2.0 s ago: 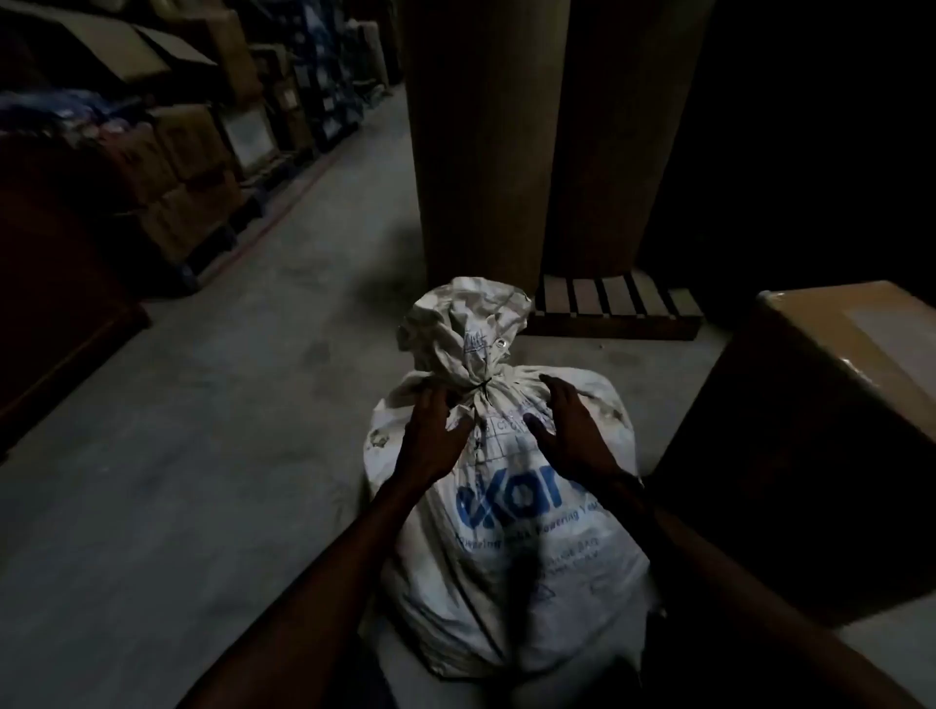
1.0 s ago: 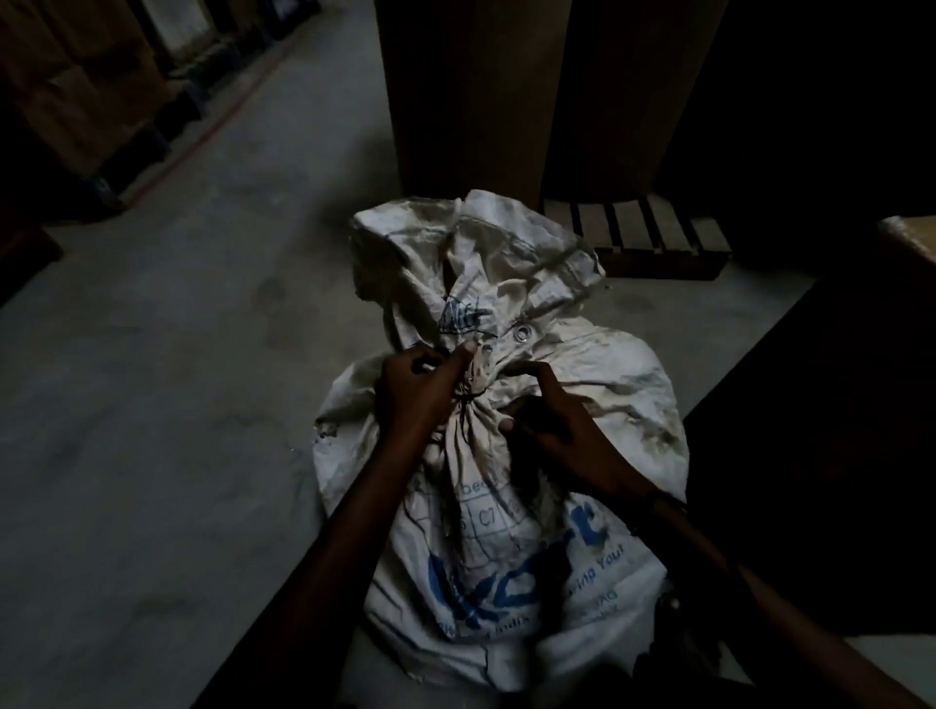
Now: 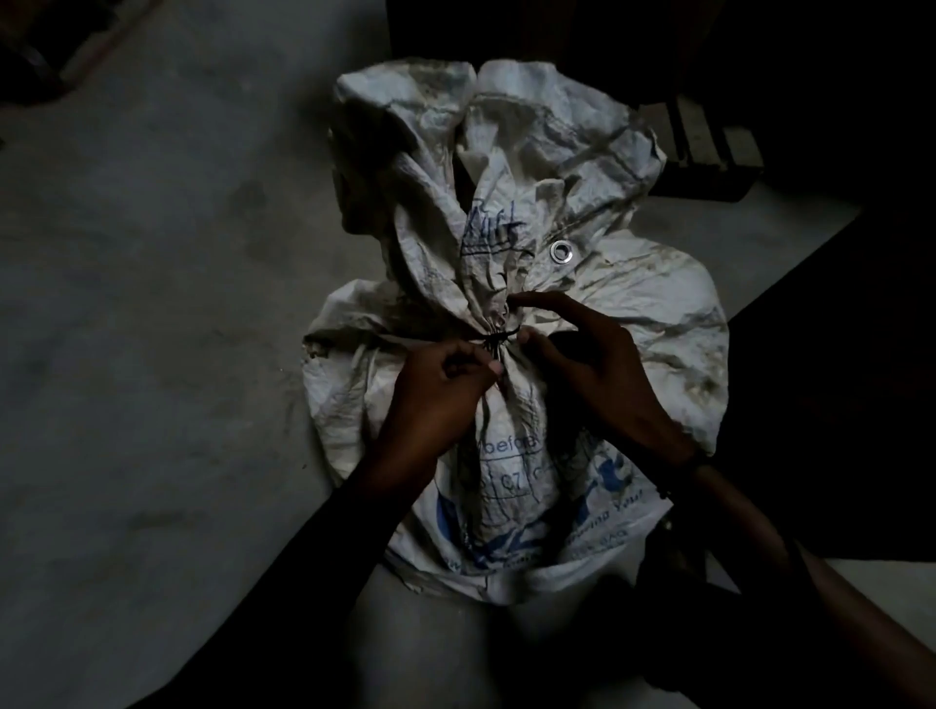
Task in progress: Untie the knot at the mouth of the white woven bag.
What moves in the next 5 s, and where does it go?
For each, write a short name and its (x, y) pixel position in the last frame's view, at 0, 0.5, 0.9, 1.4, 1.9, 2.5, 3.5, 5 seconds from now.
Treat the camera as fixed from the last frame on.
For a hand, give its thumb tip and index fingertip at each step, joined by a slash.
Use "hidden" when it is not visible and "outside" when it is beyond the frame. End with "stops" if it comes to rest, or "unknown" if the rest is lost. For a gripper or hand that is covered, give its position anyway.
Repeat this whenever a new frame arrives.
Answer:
left hand: (495, 367)/(496, 369) (496, 360)/(489, 358) (493, 354)/(477, 350) (498, 374)/(475, 355) (501, 343)/(460, 333) (505, 334)/(490, 327) (495, 355)/(486, 335) (483, 358)/(493, 324)
right hand: (525, 325)/(514, 300) (526, 332)/(509, 321) (525, 338)/(508, 326) (538, 339)/(519, 324) (523, 326)/(517, 317) (533, 320)/(541, 312) (527, 333)/(517, 326) (532, 324)/(515, 316)

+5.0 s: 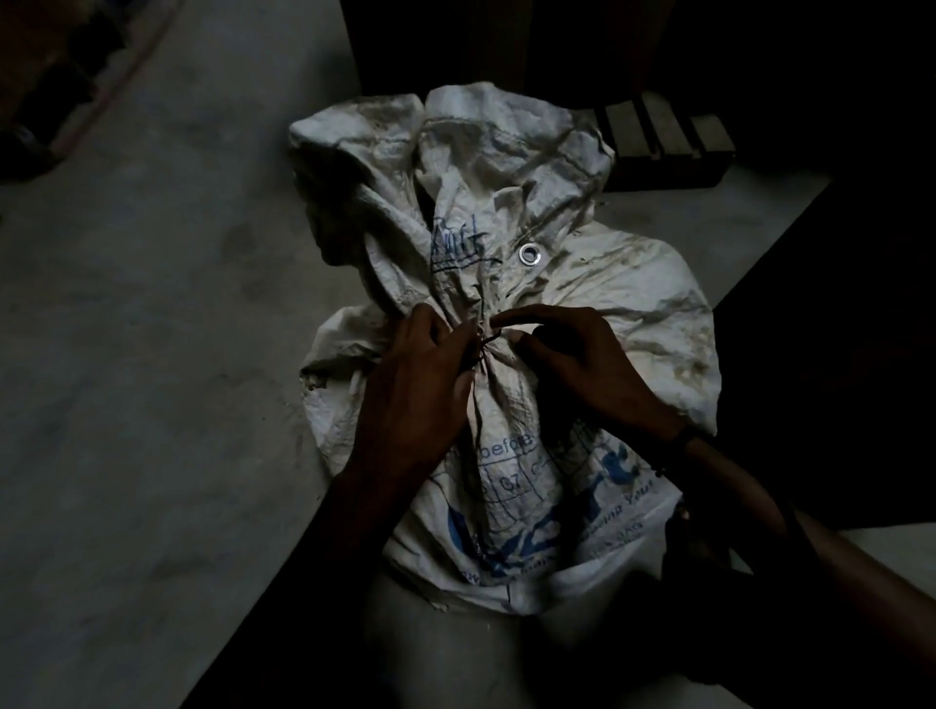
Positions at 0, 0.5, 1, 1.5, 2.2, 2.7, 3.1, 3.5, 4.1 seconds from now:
white woven bag: (505, 358) (511, 356) (511, 364) (513, 364) (512, 367) (514, 362) (520, 365) stops
thin dark rope: (484, 341) (489, 339) (491, 353) (490, 350) (498, 345) (500, 349) (511, 357) (517, 358) (510, 353)
left hand: (469, 368)/(475, 335) (467, 377)/(433, 364) (501, 369)/(480, 359) (470, 359)/(460, 360) (482, 356)/(472, 359) (482, 357)/(477, 348) (491, 361)/(492, 350) (502, 355)/(494, 347) (497, 347)/(490, 341)
right hand: (512, 331)/(494, 324) (524, 324)/(506, 317) (520, 335)/(511, 332) (514, 349)/(510, 335) (513, 349)/(508, 334) (516, 349)/(516, 343) (539, 362)/(530, 360) (531, 344)/(536, 356) (525, 359)/(529, 367)

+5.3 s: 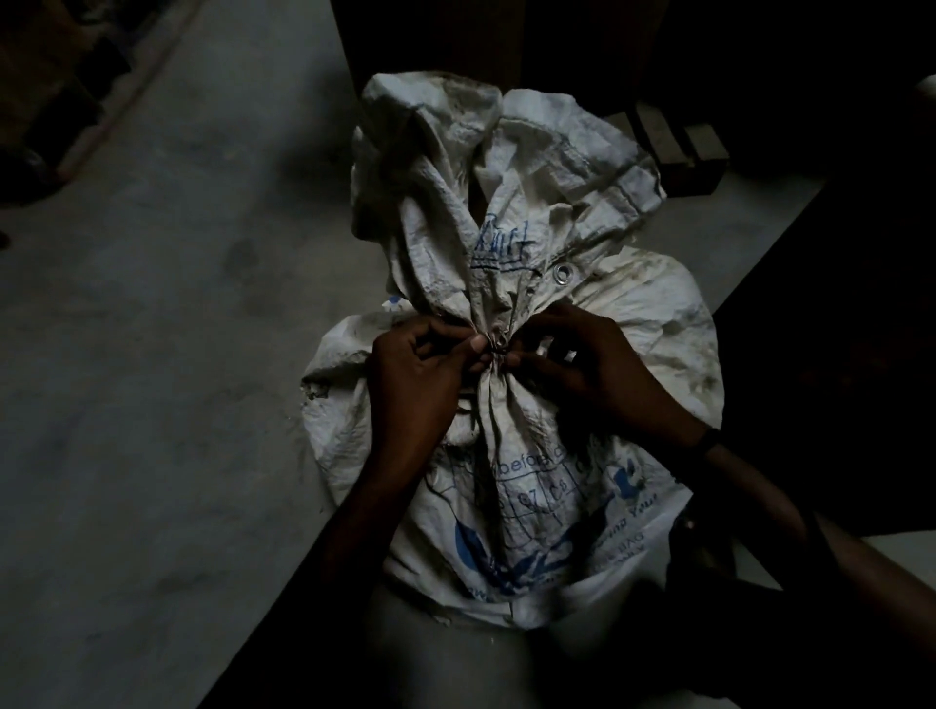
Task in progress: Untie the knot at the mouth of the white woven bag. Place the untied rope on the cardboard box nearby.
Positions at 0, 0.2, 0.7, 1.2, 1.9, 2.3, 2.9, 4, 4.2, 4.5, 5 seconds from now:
white woven bag: (509, 365) (508, 366) (510, 365) (508, 362) (510, 358) (505, 371) (496, 373) (487, 376) stops
thin dark rope: (497, 352) (494, 353) (500, 349) (501, 349) (503, 342) (515, 334) (509, 359) (411, 531) (417, 662) outside outside
left hand: (476, 343)/(470, 344) (473, 343)/(469, 344) (483, 339)/(475, 339) (481, 341)/(476, 340) (483, 347)/(470, 341) (455, 356)/(459, 341) (375, 401)/(404, 357) (328, 591)/(331, 576) outside/(323, 685) outside (891, 531)/outside
right hand: (509, 356)/(517, 357) (507, 359)/(504, 355) (519, 348)/(515, 354) (517, 344)/(515, 359) (526, 335)/(516, 351) (545, 326)/(529, 331) (544, 353)/(513, 336) (474, 509)/(471, 404) (465, 608)/(438, 535) outside outside

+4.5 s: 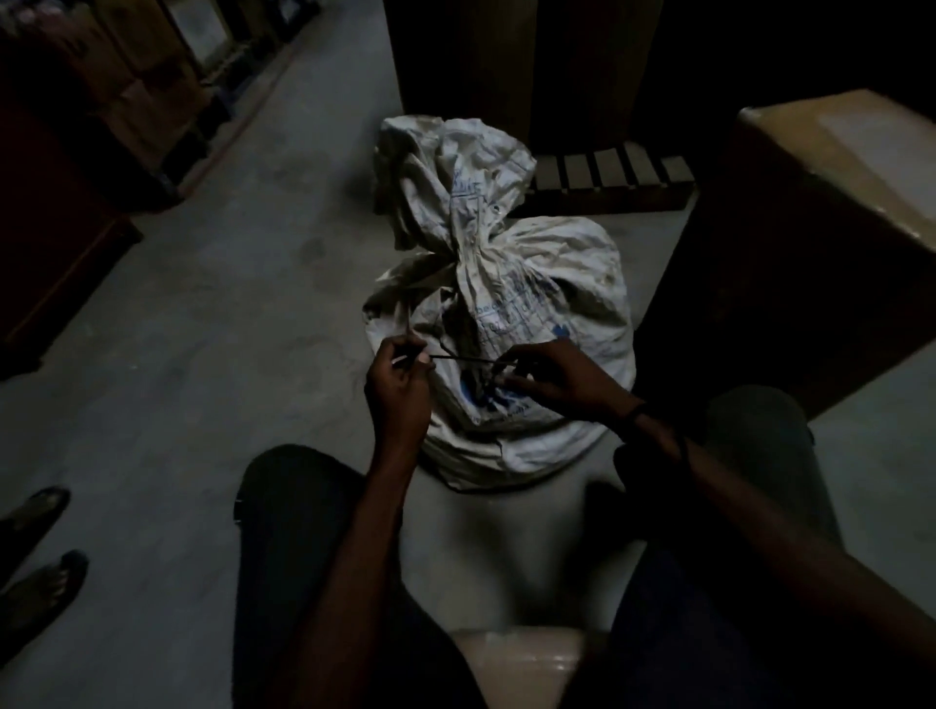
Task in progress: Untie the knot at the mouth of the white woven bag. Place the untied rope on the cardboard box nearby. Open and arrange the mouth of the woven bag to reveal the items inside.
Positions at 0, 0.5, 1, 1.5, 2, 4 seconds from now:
thin dark rope: (462, 358) (693, 277) outside (918, 135) (926, 154) (926, 154)
left hand: (422, 359)/(425, 350) (622, 258)/(649, 253) (855, 112)/(873, 105) (875, 124)/(872, 121) (678, 194)/(683, 193) (476, 290)/(458, 248)
right hand: (500, 376)/(496, 373) (769, 324)/(761, 319) outside outside (748, 238)/(747, 232) (517, 252)/(501, 241)

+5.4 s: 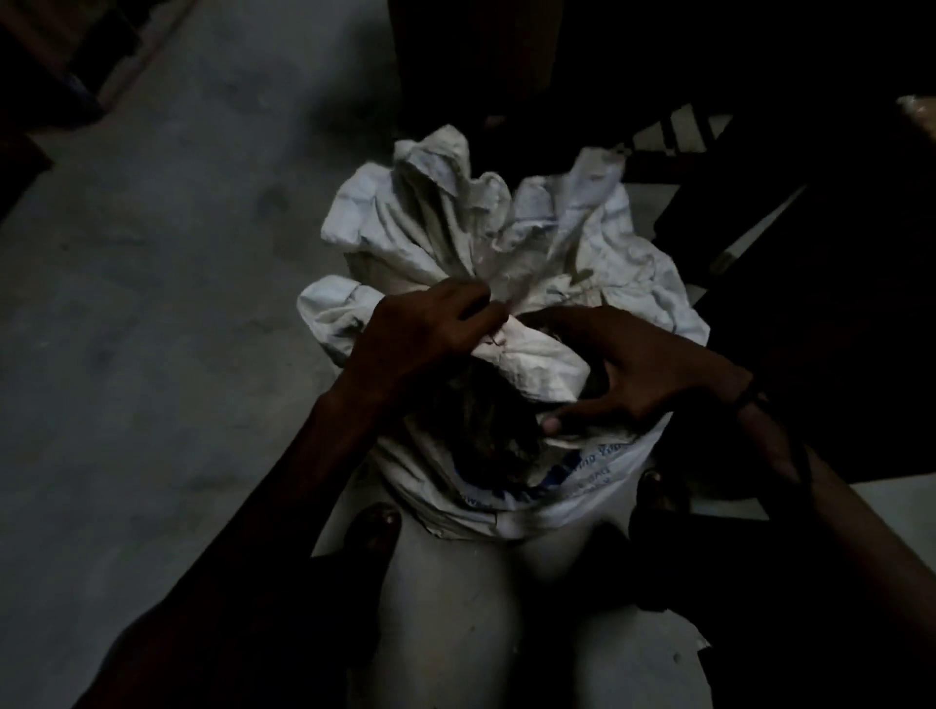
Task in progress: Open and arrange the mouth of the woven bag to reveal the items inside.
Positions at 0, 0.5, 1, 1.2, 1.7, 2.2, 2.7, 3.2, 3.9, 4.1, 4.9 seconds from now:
white woven bag: (505, 351) (505, 348) (498, 348) (501, 349) (498, 355) (491, 374) (502, 375) (494, 389) (505, 424) (494, 410) (512, 413)
left hand: (483, 320)/(491, 312) (485, 392)/(510, 339) (475, 377)/(485, 329) (473, 320)/(488, 323) (519, 380)/(480, 334) (495, 298)/(460, 244) (530, 305)/(484, 263) (506, 281)/(453, 223) (444, 200)/(460, 262) (448, 244)/(407, 242) (355, 263)/(384, 296)
right hand: (539, 419)/(512, 324) (543, 369)/(546, 335) (546, 384)/(519, 327) (547, 397)/(537, 320) (539, 317)/(563, 230) (514, 368)/(536, 238) (533, 279)/(560, 205) (561, 263)/(574, 253) (526, 309)/(557, 267) (536, 278)/(539, 306) (587, 254)/(593, 310)

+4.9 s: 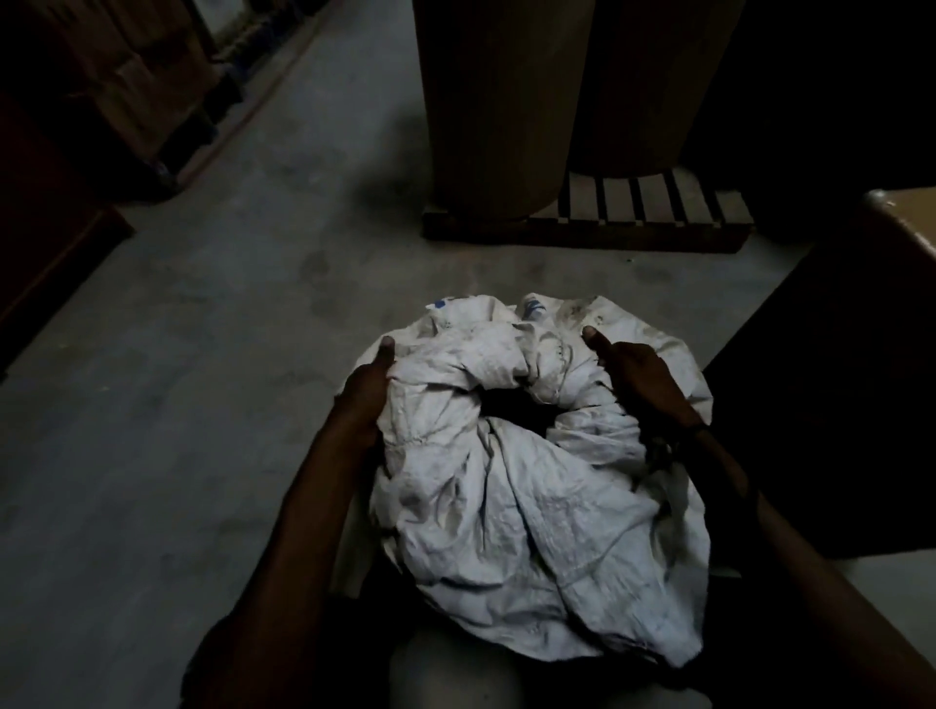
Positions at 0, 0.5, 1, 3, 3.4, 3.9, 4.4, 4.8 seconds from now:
white woven bag: (529, 468) (516, 471) (517, 432) (528, 471) (524, 470) (523, 440) (518, 435) (522, 463)
left hand: (389, 329)/(411, 356) (400, 489)/(324, 496) (376, 341)/(379, 356) (387, 434)/(396, 433) (440, 421)/(335, 409) (527, 368)/(463, 287) (515, 395)/(463, 297) (487, 434)/(459, 320)
right hand: (589, 325)/(597, 372) (624, 449)/(690, 428) (613, 370)/(664, 346) (590, 383)/(627, 316) (595, 369)/(601, 325) (560, 343)/(575, 294) (548, 331)/(559, 316) (578, 335)/(584, 332)

